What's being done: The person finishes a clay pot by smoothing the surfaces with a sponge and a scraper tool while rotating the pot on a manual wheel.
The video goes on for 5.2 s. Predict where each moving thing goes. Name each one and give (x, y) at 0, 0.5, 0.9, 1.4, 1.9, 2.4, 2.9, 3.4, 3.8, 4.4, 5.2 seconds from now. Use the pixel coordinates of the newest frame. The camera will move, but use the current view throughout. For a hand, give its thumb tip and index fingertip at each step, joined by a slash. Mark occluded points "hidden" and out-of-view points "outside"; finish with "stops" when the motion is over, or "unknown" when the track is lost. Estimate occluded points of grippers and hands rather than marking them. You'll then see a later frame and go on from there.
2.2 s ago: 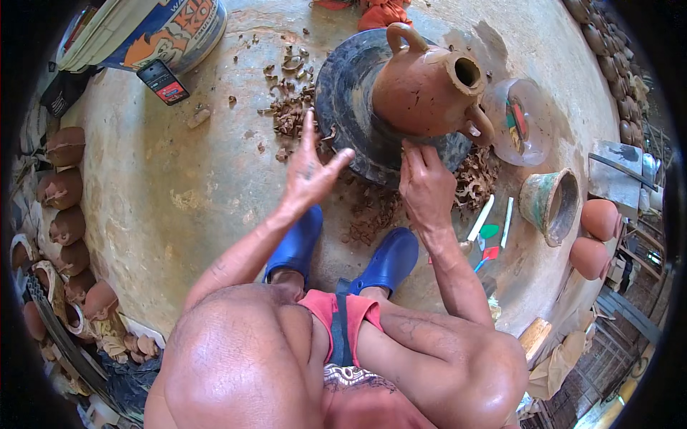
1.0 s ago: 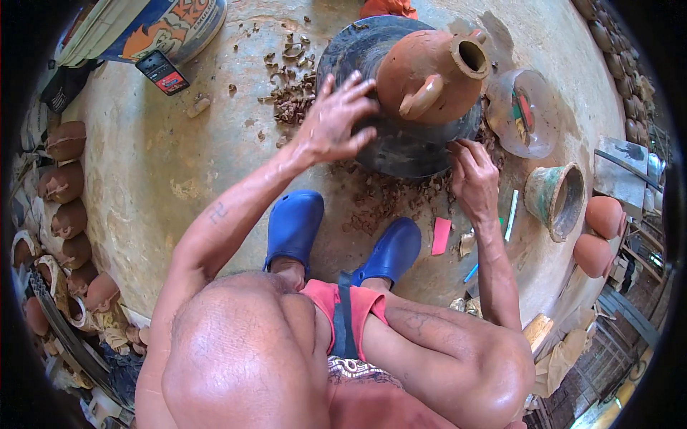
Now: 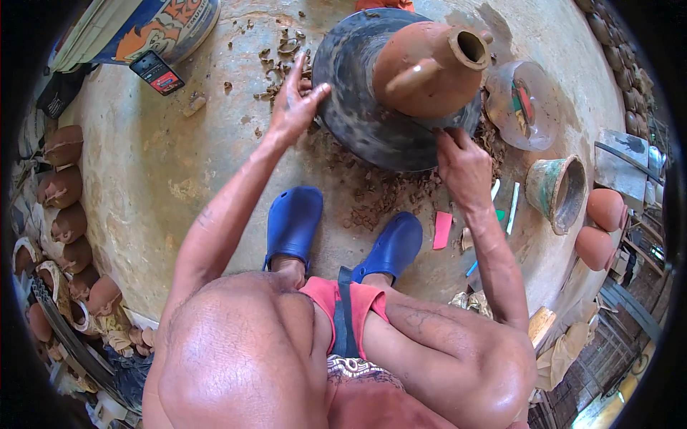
yellow-handled putty knife: (434, 131) (420, 134) (434, 132) (449, 130) (456, 143) (455, 139) (454, 135) (452, 131) (464, 142) (435, 156) (382, 183)
left hand: (329, 87)/(303, 57) (369, 151)/(372, 125) (340, 124)/(303, 94) (328, 62)/(319, 30) (376, 193)/(396, 173) (333, 109)/(298, 83) (363, 143)/(320, 116) (342, 78)/(350, 37) (366, 99)/(370, 72) (377, 134)/(371, 97) (356, 152)/(362, 147)
right hand: (442, 147)/(438, 137) (431, 148)/(428, 137) (401, 138)/(398, 126) (459, 144)/(451, 131) (464, 157)/(464, 144) (381, 134)/(384, 122) (413, 148)/(410, 141) (461, 149)/(454, 135) (478, 165)/(477, 150) (413, 143)/(415, 131) (387, 184)/(387, 174)

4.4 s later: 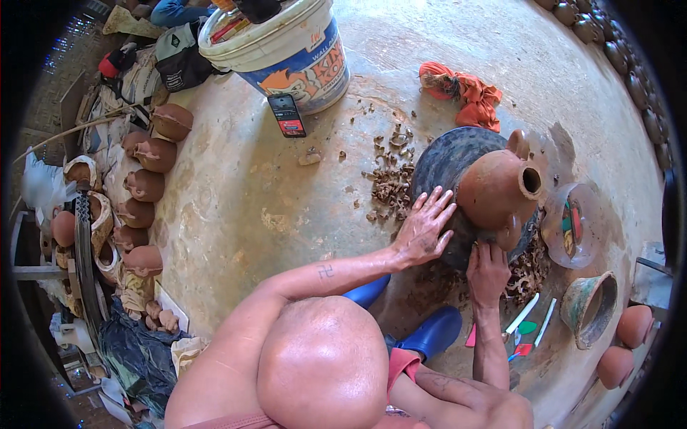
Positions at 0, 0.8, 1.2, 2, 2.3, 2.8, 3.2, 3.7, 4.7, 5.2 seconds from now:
two-handled clay pot: (498, 190) (500, 191) (500, 191) (500, 191) (502, 190) (486, 180) (498, 186) stops
yellow-handled putty knife: (490, 262) (445, 272) (503, 325) hidden hidden (465, 377) stops
pink rectangular scraper: (471, 337) (471, 337) (471, 337) (473, 327) (465, 328) (521, 227) (511, 216) (504, 225) (493, 224) (487, 222)
left hand: (450, 235)/(454, 203) (432, 244)/(438, 242) (400, 182)/(408, 169) (395, 170)/(392, 151) (398, 185)/(391, 167) (413, 148)/(402, 135) (406, 178)/(402, 176) (411, 145)/(410, 158) (408, 178)/(405, 188) (402, 166)/(401, 175)
right hand: (477, 248)/(481, 238) (448, 276)/(451, 268) (502, 329)/(503, 326) (474, 342)/(481, 342) (462, 340)/(472, 336) (516, 230)/(507, 239) (508, 223)/(509, 217) (501, 231)/(499, 228) (494, 236)/(497, 229) (491, 234)/(493, 228)

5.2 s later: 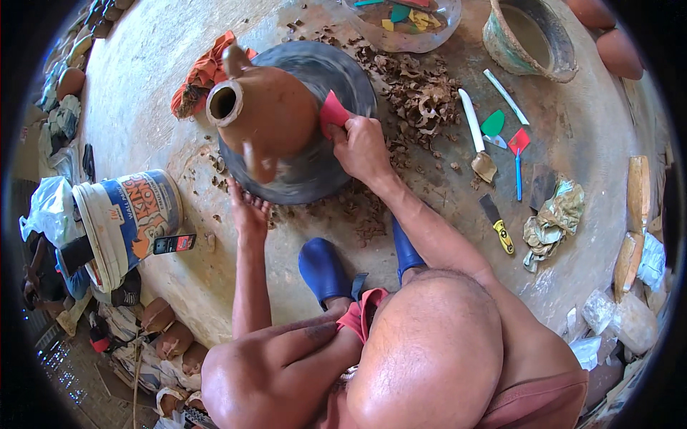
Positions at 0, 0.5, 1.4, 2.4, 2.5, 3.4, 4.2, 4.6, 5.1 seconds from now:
pink rectangular scraper: (334, 113) (328, 113) (304, 173) (460, 203) stops
thin brown sponge: (542, 187) (542, 187) (542, 187) (550, 186) (553, 186) outside (519, 22) (535, 36) (528, 25)
left hand: (236, 180)/(253, 175) (238, 186)/(257, 182) (230, 184)/(246, 181) (246, 177)/(249, 171) (243, 178)/(246, 175) (259, 183)/(251, 173) (251, 174)/(253, 163) stops
right hand: (332, 127)/(328, 120) (325, 126)/(323, 122) (315, 188)/(314, 187) (545, 189)/(564, 175) (546, 191)/(562, 175) outside (527, 48)/(527, 43) (533, 31)/(535, 25) (523, 21)/(532, 34)

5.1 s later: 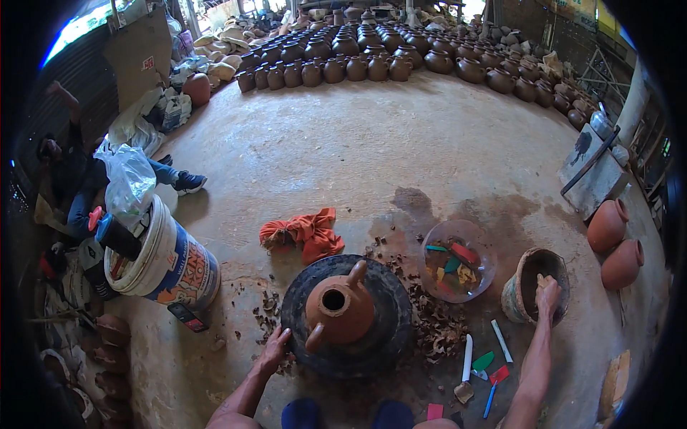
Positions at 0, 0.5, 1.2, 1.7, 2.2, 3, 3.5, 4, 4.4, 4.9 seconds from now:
thin brown sponge: (542, 281) (571, 265) (355, 338) (389, 318) (379, 335) (387, 328) (367, 316) (364, 321) (390, 317) (387, 323)
left hand: (290, 330)/(292, 323) (291, 327)/(296, 324) (285, 306)/(287, 308) (286, 302)/(292, 305) (284, 311)/(289, 314) (339, 372)/(349, 380) (283, 319)/(285, 319) (287, 324)/(294, 323) (290, 330)/(297, 331) (333, 372)/(343, 374)
right hand: (541, 275)/(544, 286) (557, 264)/(578, 257) (355, 343)/(360, 322) (391, 324)/(398, 300) (375, 342)/(384, 326) (385, 332)/(396, 321) (364, 330)/(377, 311) (373, 332)/(373, 312) (397, 325)/(402, 305) (381, 335)/(391, 319)

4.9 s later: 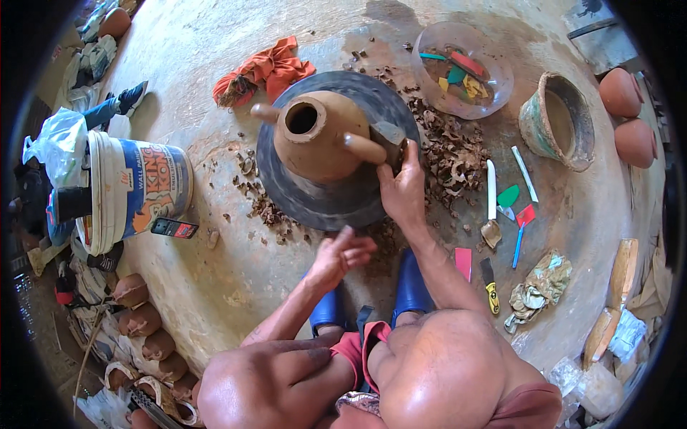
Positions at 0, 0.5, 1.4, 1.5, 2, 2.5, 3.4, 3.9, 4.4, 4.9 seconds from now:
two-handled clay pot: (321, 135) (319, 137) (331, 136) (340, 133) (329, 134) (324, 138) (326, 135) (325, 137) stops
thin brown sponge: (389, 144) (372, 140) (299, 111) (311, 117) (304, 128) (315, 131) (385, 111) (358, 90) (381, 96) (359, 165)
left hand: (338, 224)/(350, 224) (281, 196)/(292, 196) (361, 236)/(374, 240) (376, 254)/(385, 254) (354, 231)/(369, 240) (280, 188)/(286, 187) (274, 187)/(282, 184) (268, 186)/(279, 185) (264, 177)/(277, 173) (286, 199)/(295, 196)
right hand: (384, 163)/(392, 141) (377, 140)/(389, 115) (355, 111)/(323, 79) (357, 108)/(329, 80) (351, 109)/(334, 83) (345, 108)/(337, 91) (415, 114)/(404, 62) (390, 104)/(373, 69) (392, 108)/(373, 84) (372, 171)/(377, 125)

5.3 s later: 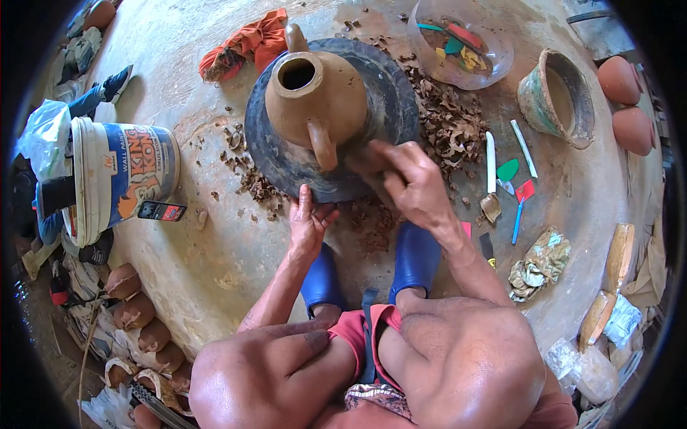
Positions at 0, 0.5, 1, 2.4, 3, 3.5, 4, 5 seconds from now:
two-handled clay pot: (316, 99) (315, 99) (307, 105) (307, 105) (307, 105) (307, 105) (307, 105) (309, 113)
thin brown sponge: (370, 169) (365, 113) (540, 169) (549, 214) stops
green plastic scraper: (508, 169) (508, 169) (508, 169) (508, 169) (516, 169) (525, 168) (523, 130) (378, 96)
small red scraper: (525, 190) (525, 190) (525, 190) (524, 189) hidden hidden hidden (536, 162)
left hand: (304, 186)/(312, 184) (318, 183)/(337, 185) (256, 170)/(269, 168) (262, 180)/(277, 180) (266, 180)/(276, 179) (267, 180)/(278, 182) (269, 181)/(278, 181) (276, 171)/(274, 159)
right hand: (390, 173)/(378, 143) (378, 145)/(371, 112) (538, 174)/(557, 161) (524, 188)/(532, 183) (512, 171)/(519, 166) (525, 171)/(527, 160) (525, 132)/(528, 119) (388, 91)/(383, 85)

